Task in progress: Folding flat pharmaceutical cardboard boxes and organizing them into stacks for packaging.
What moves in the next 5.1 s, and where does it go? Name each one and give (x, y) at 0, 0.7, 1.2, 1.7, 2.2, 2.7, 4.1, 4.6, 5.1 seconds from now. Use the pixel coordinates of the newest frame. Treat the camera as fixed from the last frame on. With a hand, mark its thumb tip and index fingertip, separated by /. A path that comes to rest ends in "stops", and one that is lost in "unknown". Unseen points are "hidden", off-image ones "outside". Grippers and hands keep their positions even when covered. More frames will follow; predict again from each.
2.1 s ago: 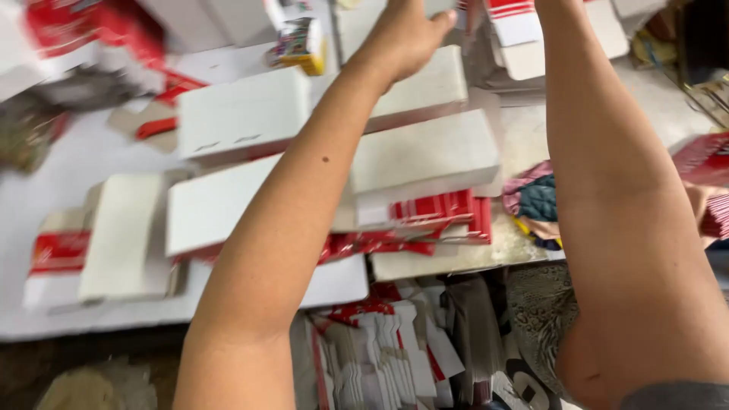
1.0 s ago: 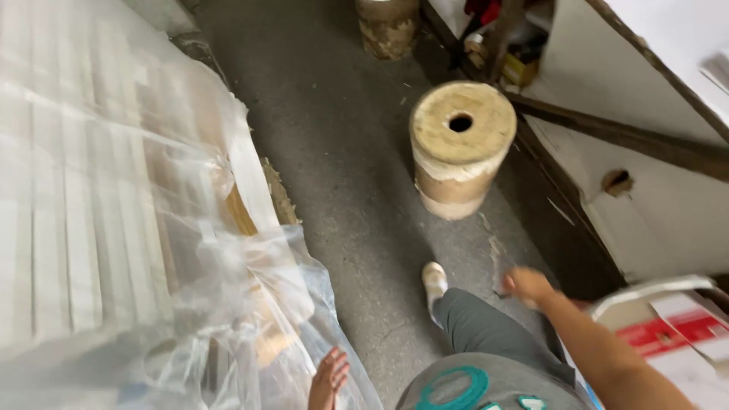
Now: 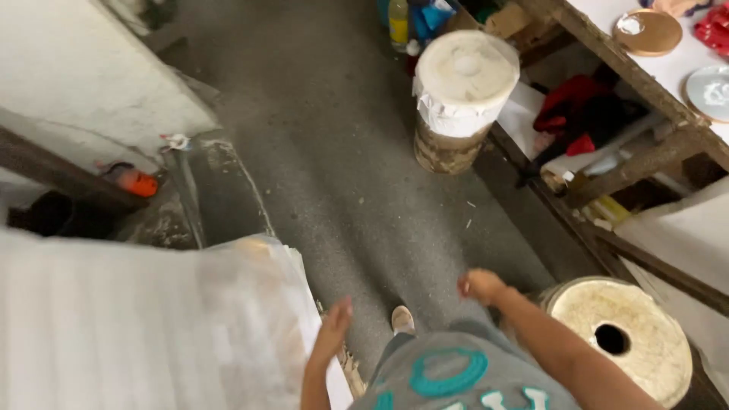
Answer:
white rectangular weight block: hidden hidden (601, 17) (601, 17) (601, 17) (584, 96) (608, 103) stops
stack of folded red and white cartons: hidden hidden outside outside outside (539, 48) outside outside outside
left hand: (351, 304)/(350, 297) (306, 209)/(318, 203) (346, 120)/(359, 129) (422, 54)/(428, 72) (438, 42)/(444, 49) (465, 68)/(462, 84) (423, 31)/(422, 29) (438, 49)/(445, 15) outside/(391, 1)
right hand: (466, 291)/(464, 290) (428, 259)/(433, 256) (399, 230)/(402, 230) (379, 296)/(377, 302) (482, 181)/(484, 194) (504, 136)/(563, 74) (505, 96)/(548, 92) (506, 128)/(536, 128) outside

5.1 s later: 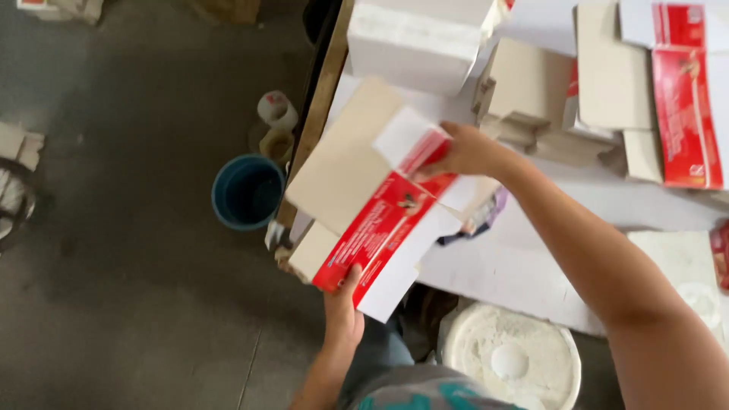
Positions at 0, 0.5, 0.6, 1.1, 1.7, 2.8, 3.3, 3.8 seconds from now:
white rectangular weight block: (681, 273) (681, 273) (681, 273) (681, 273) (680, 341) (374, 115) (372, 109) (372, 109)
stack of folded red and white cartons: (382, 205) (360, 176) (362, 171) (375, 175) (356, 174) stops
left hand: (366, 268)/(358, 252) (359, 274)/(356, 272) (365, 284)/(356, 286) (374, 262)/(373, 242) (370, 258)/(373, 239) (372, 248)/(374, 230) (376, 243)/(380, 229) (400, 354)/(407, 345)
right hand: (426, 177)/(440, 131) (391, 150)/(405, 131) (394, 156)/(410, 134) (388, 168)/(403, 134) (644, 342)/(706, 336) (390, 174)/(377, 107) (446, 272)/(454, 273) (529, 405)/outside

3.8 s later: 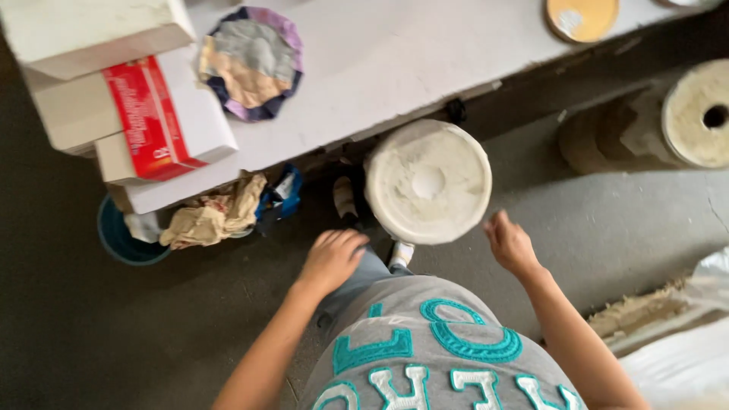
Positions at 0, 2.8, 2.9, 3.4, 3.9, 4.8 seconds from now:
white rectangular weight block: (97, 28) (97, 28) (97, 28) (97, 28) (97, 28) (204, 36)
left hand: (356, 255)/(358, 243) (260, 281)/(269, 292) (278, 244)/(288, 259) (338, 276)/(332, 277) (345, 267)/(340, 271) (322, 164)/(297, 118)
right hand: (492, 224)/(499, 228) (487, 344)/(467, 351) (486, 327)/(476, 331) (433, 311)/(434, 319) (440, 268)/(447, 278) (266, 99)/(193, 12)

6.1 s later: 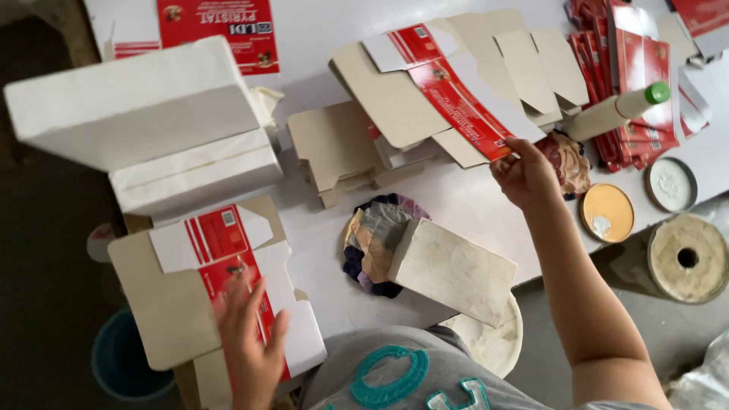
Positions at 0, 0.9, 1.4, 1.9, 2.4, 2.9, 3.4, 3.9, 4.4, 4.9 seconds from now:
white rectangular weight block: (453, 271) (453, 271) (453, 271) (453, 271) (439, 258) (419, 269) (194, 228) (192, 218) (155, 210) (155, 210)
flat red and white carton: (439, 97) (221, 275) (217, 276) (220, 271) (216, 291) (203, 299) stops
left hand: (295, 309)/(267, 277) (237, 309)/(249, 293) (162, 298)/(110, 306) (155, 272)/(169, 280) (149, 313)/(111, 307) (250, 337)/(243, 323) (297, 340)/(285, 322) (298, 336)/(286, 319) (378, 286)/(379, 266) (409, 248)/(406, 217)
right hand: (510, 138)/(506, 141) (347, 301)/(333, 269) (307, 293)/(310, 248) (254, 233)/(278, 206) (449, 297)/(455, 221) (433, 294)/(426, 215) (249, 257)/(182, 216) (262, 246)/(238, 212) (459, 200)/(468, 207) (461, 189)/(466, 201)

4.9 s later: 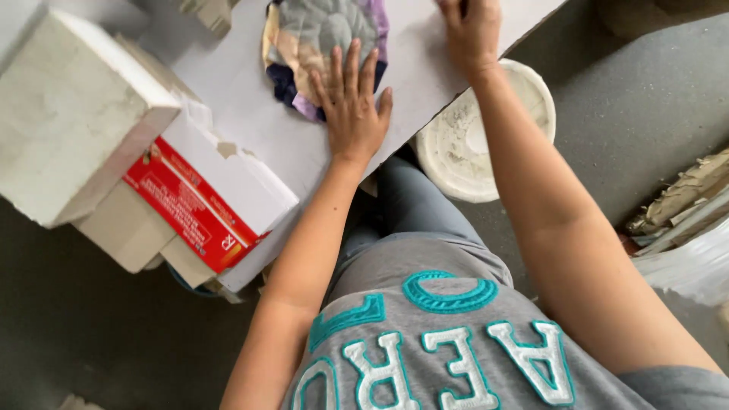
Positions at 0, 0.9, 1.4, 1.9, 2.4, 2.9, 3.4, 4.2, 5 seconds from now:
left hand: (389, 89)/(373, 47) (399, 82)/(379, 47) (393, 86)/(373, 49) (396, 99)/(376, 59) (368, 107)/(341, 68) (333, 64)/(310, 36) outside (412, 14)/(407, 15) (449, 138)/(440, 105)
right hand: outside/(457, 4) (440, 4)/(452, 13) (439, 20)/(448, 21) (441, 23)/(450, 39) (412, 65)/(418, 66) (473, 64)/(485, 49) outside (449, 6)/outside outside

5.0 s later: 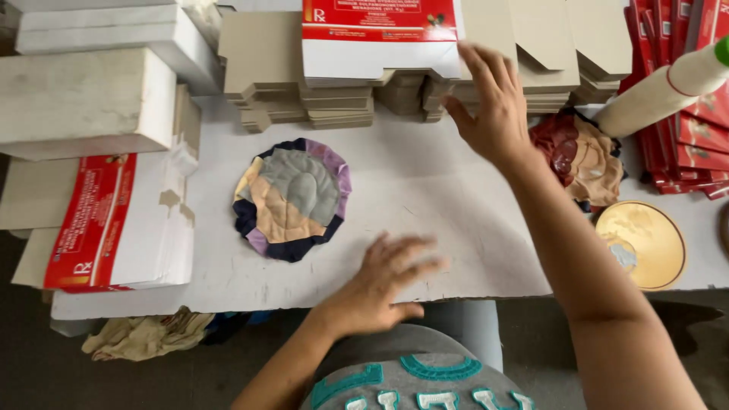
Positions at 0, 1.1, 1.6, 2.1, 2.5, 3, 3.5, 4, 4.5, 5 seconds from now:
flat red and white carton: (410, 25) (401, 210) (397, 210) (395, 205) (399, 203) (404, 201) (394, 206) stops
left hand: (422, 312)/(429, 279) (342, 206)/(330, 184) (347, 207)/(327, 179) (400, 196)/(390, 175) (399, 192)/(384, 183) (413, 190)/(400, 178) (417, 197)/(403, 182) stops
right hand: (447, 87)/(461, 56) (424, 236)/(431, 184) (419, 246)/(425, 190) (508, 243)/(538, 212) (598, 255)/(638, 232) (599, 255)/(620, 236) (423, 230)/(431, 187) (415, 231)/(425, 186) (425, 279)/(429, 235) (413, 258)/(426, 207)

